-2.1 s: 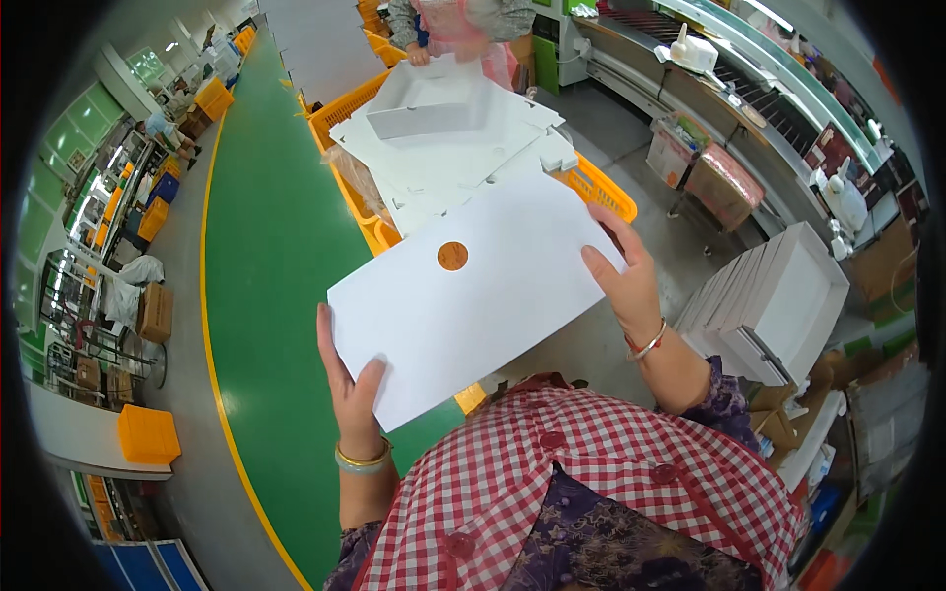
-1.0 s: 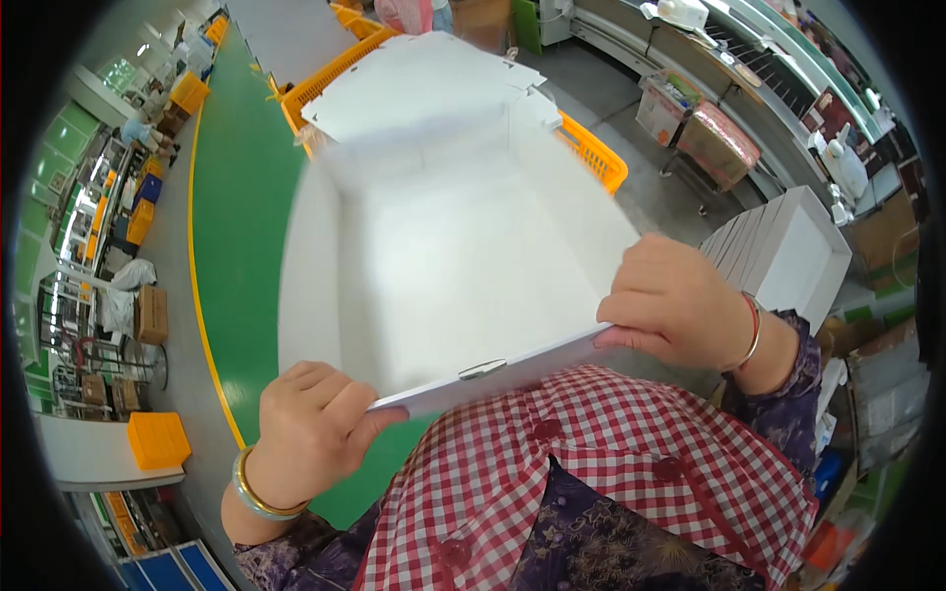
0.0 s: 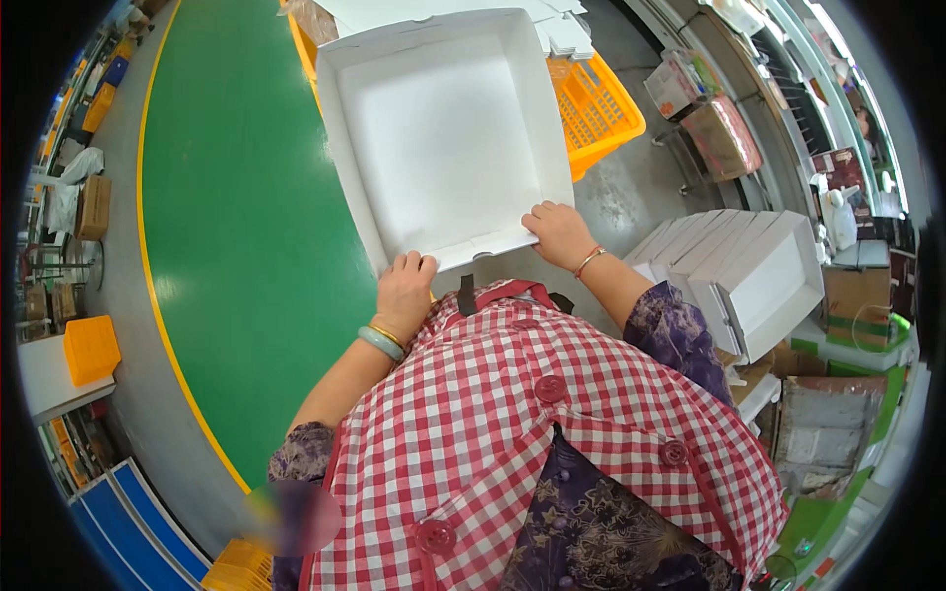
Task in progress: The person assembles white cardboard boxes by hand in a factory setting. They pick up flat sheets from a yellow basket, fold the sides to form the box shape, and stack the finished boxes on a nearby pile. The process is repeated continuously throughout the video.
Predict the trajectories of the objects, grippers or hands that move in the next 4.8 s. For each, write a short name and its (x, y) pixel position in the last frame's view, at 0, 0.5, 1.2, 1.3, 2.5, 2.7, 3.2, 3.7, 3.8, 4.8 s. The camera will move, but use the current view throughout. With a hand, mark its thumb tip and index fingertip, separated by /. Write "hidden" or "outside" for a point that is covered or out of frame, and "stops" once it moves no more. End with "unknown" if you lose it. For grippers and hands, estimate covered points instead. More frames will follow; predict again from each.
white cardboard box: (443, 145) (439, 140) (429, 141) (428, 141) (441, 118) (441, 112) (434, 120) stops
left hand: (424, 279)/(429, 267) (423, 277)/(423, 269) (416, 269)/(412, 260) (414, 270)/(411, 259) (409, 258)/(404, 249) (411, 248)/(402, 240) (405, 261)/(405, 256) (415, 274)/(405, 275) (415, 272)/(404, 274) (440, 244)/(439, 236)
right hand: (536, 242)/(533, 230) (533, 242)/(540, 225) (527, 244)/(535, 227) (525, 243)/(534, 226) (546, 225)/(541, 219) (548, 224)/(542, 219) (552, 221)/(545, 220) (549, 225)/(545, 227) (548, 226)/(545, 227) (530, 227)/(519, 217)

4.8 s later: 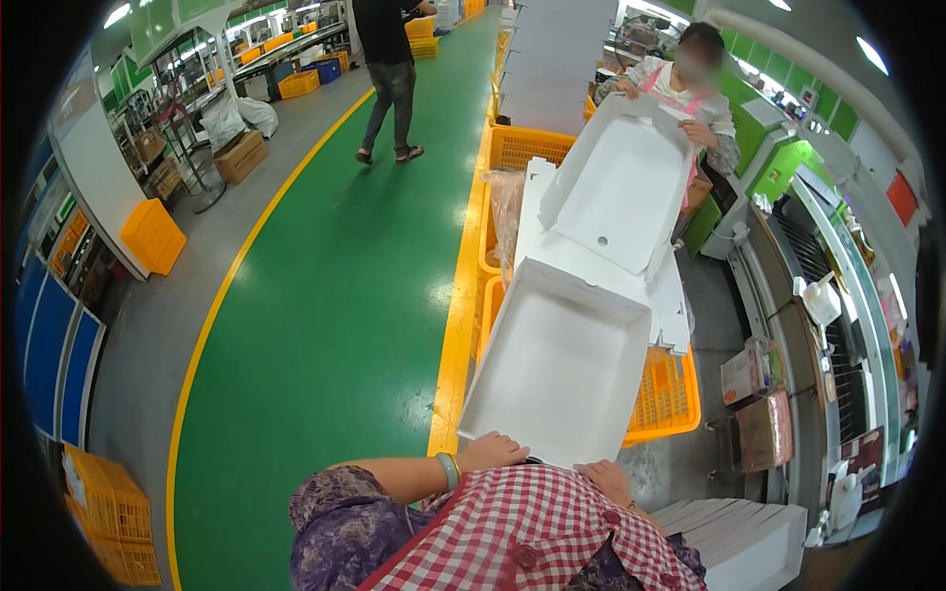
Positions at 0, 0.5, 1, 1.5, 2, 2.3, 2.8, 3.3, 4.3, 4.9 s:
white cardboard box: (557, 369) (560, 366) (558, 365) (559, 368) (624, 392) (718, 508) (783, 572) (746, 562) (771, 579) (747, 583)
left hand: (515, 463)/(518, 456) (538, 464)/(530, 460) (550, 467)/(542, 461) (481, 444)/(477, 438) (512, 447)/(526, 441) (640, 531)/(648, 532) (719, 580)/(725, 580) (721, 569)/(745, 563) (768, 542)/(772, 535) (738, 564)/(748, 552)
right hand: (584, 481)/(580, 471) (576, 475)/(577, 466) (571, 470)/(576, 467) (569, 469)/(572, 472) (603, 515)/(604, 514) outside outside outside outside outside

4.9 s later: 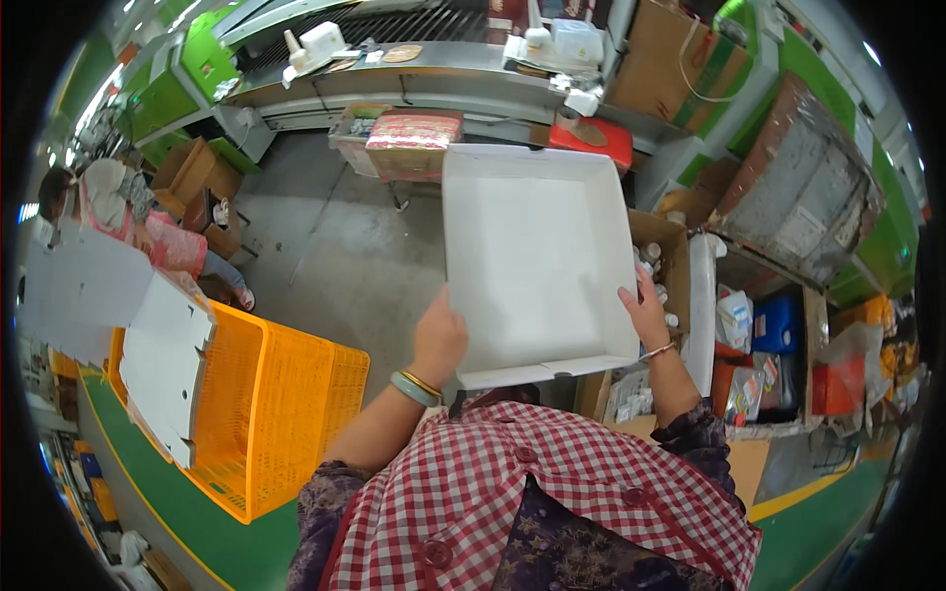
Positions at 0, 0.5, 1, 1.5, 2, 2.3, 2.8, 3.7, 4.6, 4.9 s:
white cardboard box: (540, 266) (511, 255) (510, 254) (520, 258) stops
left hand: (455, 311)/(449, 285) (456, 288)/(456, 295) (452, 285)/(453, 294) (452, 286)/(449, 285) (452, 222)/(445, 212) (416, 285)/(410, 273) (373, 459)/(376, 460) (190, 466)/(191, 468) (204, 463)/(203, 468) (190, 462)/(199, 461)
right hand: (620, 292)/(634, 264) (622, 216)/(624, 196) (614, 218)/(617, 200) (606, 228)/(615, 208) (595, 227)/(615, 209) (607, 228)/(626, 212) (667, 311)/(679, 316) (304, 416)/(310, 409) (212, 333)/(221, 320) (206, 341)/(210, 332)

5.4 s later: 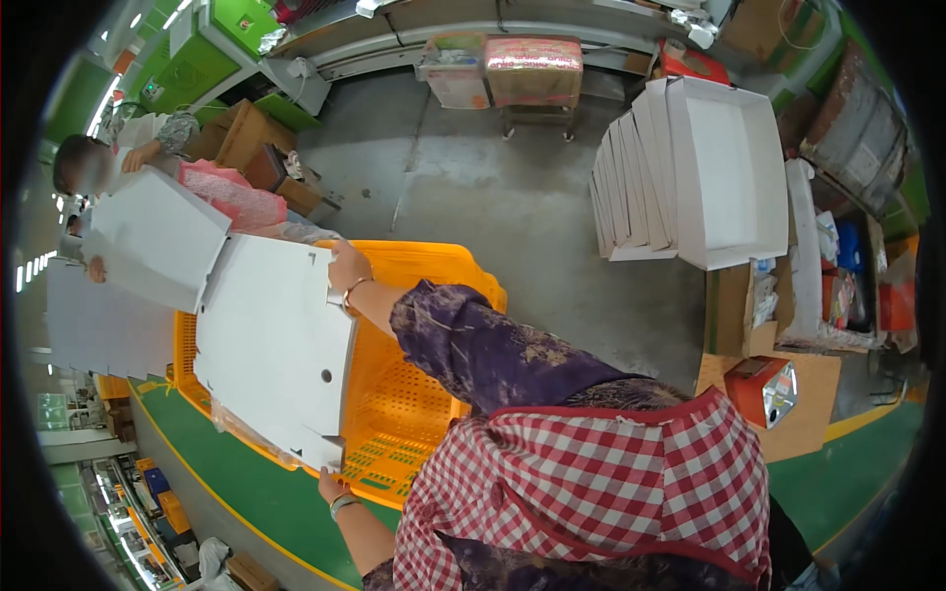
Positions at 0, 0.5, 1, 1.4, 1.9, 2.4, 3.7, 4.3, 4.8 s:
white die-cut cardboard box blank: (273, 337) (271, 325) (261, 379) (284, 379) (329, 355) (327, 331) (372, 355) (369, 362) (371, 352)
left hand: (318, 466)/(324, 467) (295, 457)/(297, 453) (287, 569)/(266, 558) (274, 557)/(269, 549) (253, 462)/(246, 464) (274, 423)/(268, 426) (363, 408)/(356, 399) (380, 421)/(370, 412) (348, 450)/(329, 448)
right hand: (333, 263)/(332, 256) (302, 224)/(303, 228) (333, 155)/(319, 143) (319, 149)/(314, 140) (294, 267)/(284, 255) (283, 269)/(266, 253) (371, 348)/(369, 335) (392, 370)/(391, 353) (427, 304)/(421, 279)

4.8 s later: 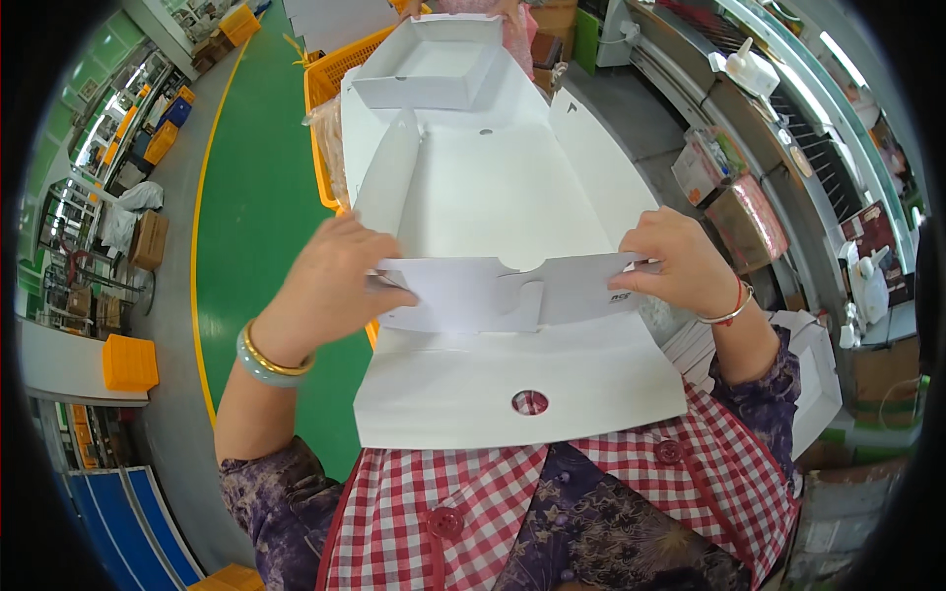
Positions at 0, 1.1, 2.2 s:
white die-cut cardboard box blank: (503, 244) (499, 231) (456, 224)
left hand: (402, 288)/(392, 266) (402, 329)/(393, 327) (459, 350)/(448, 320)
right hand: (618, 285)/(637, 265) (626, 317)/(628, 290) (524, 307)/(536, 299)

